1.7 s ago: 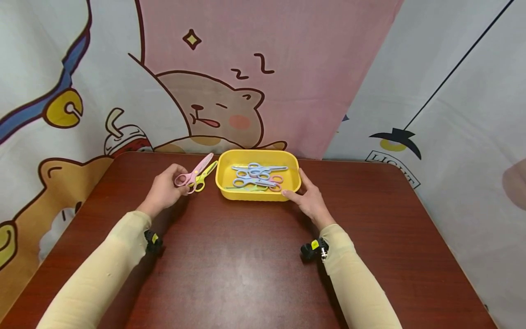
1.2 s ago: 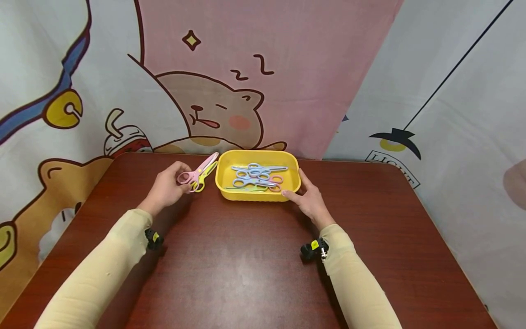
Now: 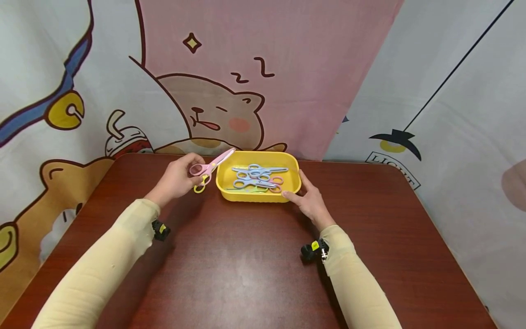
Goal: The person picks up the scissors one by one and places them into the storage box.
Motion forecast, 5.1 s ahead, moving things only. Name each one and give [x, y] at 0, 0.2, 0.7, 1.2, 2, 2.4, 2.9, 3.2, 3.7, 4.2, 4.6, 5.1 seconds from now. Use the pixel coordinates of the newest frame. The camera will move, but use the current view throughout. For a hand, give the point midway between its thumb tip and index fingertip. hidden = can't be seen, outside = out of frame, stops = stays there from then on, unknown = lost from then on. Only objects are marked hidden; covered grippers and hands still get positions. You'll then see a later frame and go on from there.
pink scissors: [210, 165] [214, 164] [222, 162] [231, 161] [246, 157] [253, 159] [262, 161] [269, 164] [273, 172] [267, 181] [266, 182] [261, 185]
left hand: [207, 172] [210, 171] [220, 167] [227, 166] [241, 161] [248, 161] [258, 162] [262, 164] [267, 170] [265, 179] stops

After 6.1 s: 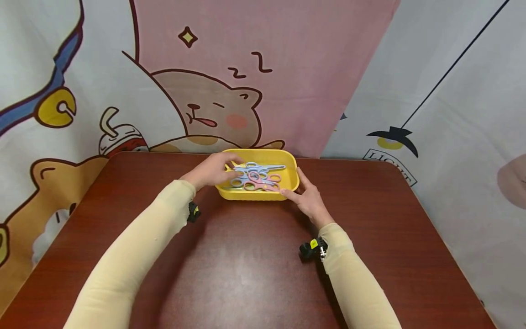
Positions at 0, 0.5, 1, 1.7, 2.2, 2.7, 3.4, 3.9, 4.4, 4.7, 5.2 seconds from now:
left hand: [246, 170] [234, 167] [223, 166] [210, 167] [207, 169] [206, 170] [205, 181] [205, 183] [203, 182] stops

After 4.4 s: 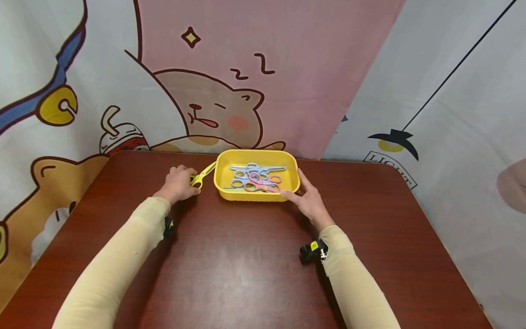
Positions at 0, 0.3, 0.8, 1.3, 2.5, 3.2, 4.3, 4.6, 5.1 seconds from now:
yellow scissors: [201, 175] [201, 176] [201, 176] [202, 176] [202, 171] [196, 164] [196, 157] [198, 156] [200, 155]
left hand: [203, 182] [200, 183] [201, 184] [201, 182] [201, 170] [193, 164] [193, 157] stops

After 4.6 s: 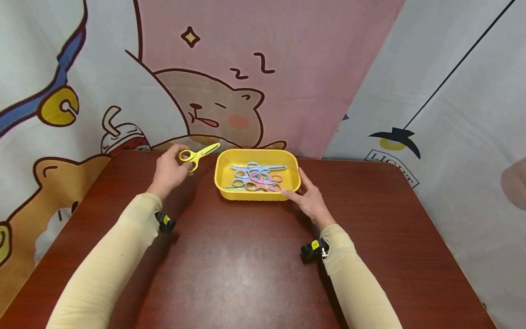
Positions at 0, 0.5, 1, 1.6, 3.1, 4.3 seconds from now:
yellow scissors: [198, 155] [201, 154] [205, 154] [210, 156] [222, 157] [235, 161]
left hand: [195, 156] [197, 156] [201, 155] [206, 157] [218, 157] [232, 160]

